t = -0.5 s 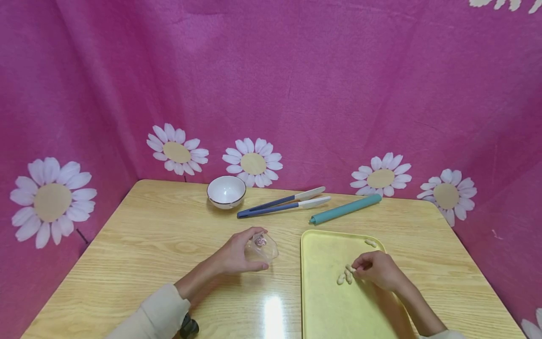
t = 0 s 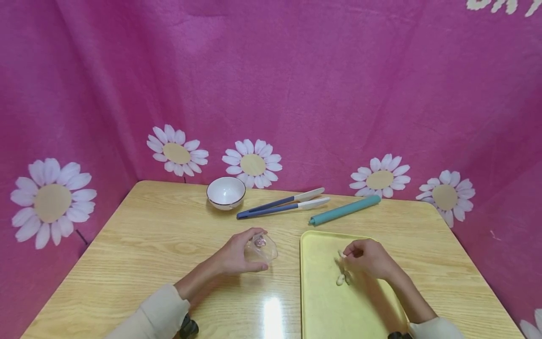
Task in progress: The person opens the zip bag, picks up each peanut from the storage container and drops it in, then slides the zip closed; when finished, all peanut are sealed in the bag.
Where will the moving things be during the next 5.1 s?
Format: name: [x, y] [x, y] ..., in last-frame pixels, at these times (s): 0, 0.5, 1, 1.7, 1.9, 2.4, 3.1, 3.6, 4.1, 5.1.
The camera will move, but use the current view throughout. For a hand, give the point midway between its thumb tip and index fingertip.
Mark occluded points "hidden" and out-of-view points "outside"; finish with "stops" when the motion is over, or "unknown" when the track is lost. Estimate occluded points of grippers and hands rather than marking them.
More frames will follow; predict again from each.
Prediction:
peanut in shell: [341, 254] [302, 240] [273, 247] hidden hidden hidden hidden hidden hidden hidden
peanut in shell: [347, 278] [347, 278] [347, 278] [347, 278] [347, 278] [347, 278] [348, 273] [315, 251] [277, 244] hidden
right hand: [344, 254] [307, 238] [279, 244] [320, 246] [332, 251] [344, 265] [347, 264] [319, 247] [284, 242] [318, 251]

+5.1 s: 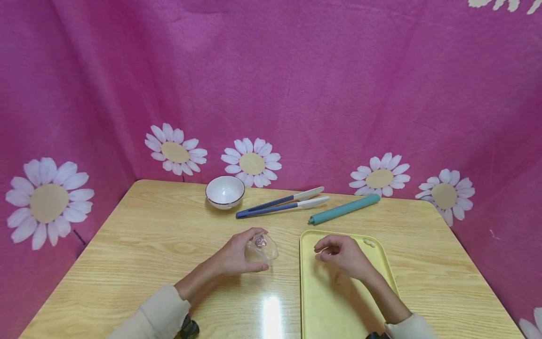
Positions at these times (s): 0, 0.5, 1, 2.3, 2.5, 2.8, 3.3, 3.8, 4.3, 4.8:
peanut in shell: [340, 278] [340, 278] [337, 279] [285, 241] [275, 244] hidden hidden hidden hidden hidden
right hand: [317, 250] [336, 263] [339, 274] [290, 237] [282, 240] [286, 241] [321, 236] [360, 230] [369, 236] [367, 244]

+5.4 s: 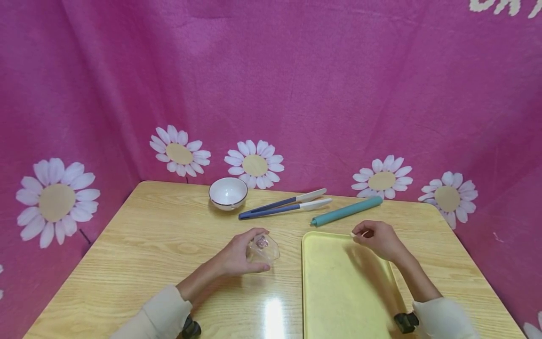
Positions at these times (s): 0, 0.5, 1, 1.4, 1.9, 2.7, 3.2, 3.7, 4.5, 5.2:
clear plastic zip bag: [263, 250] [262, 251] [262, 251] [263, 251] [265, 251] [261, 265] [269, 253] [267, 256] [266, 260] [267, 265]
peanut in shell: [354, 234] [309, 239] [276, 249] hidden hidden hidden hidden hidden hidden hidden
left hand: [273, 244] [273, 245] [273, 245] [273, 245] [275, 245] [265, 242] [264, 237] [260, 232] [266, 236] [272, 244]
right hand: [353, 233] [311, 238] [282, 245] [284, 246] [277, 258] [289, 248] [291, 238] [289, 236] [282, 238] [274, 246]

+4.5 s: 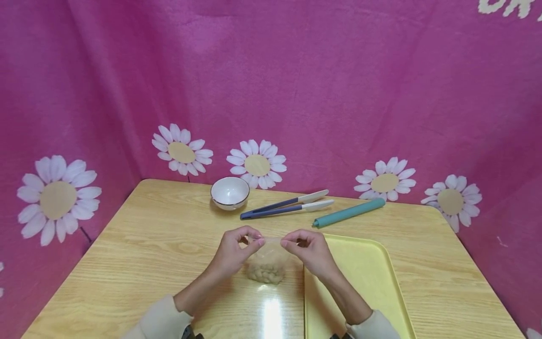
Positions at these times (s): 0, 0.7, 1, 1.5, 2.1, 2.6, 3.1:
clear plastic zip bag: [268, 261] [269, 266] [269, 267] [270, 264] [271, 261] [273, 289] [270, 273]
left hand: [268, 237] [274, 245] [275, 247] [271, 245] [260, 242] [258, 261] [259, 239]
right hand: [285, 239] [276, 247] [276, 247] [284, 246] [294, 244] [303, 264] [296, 241]

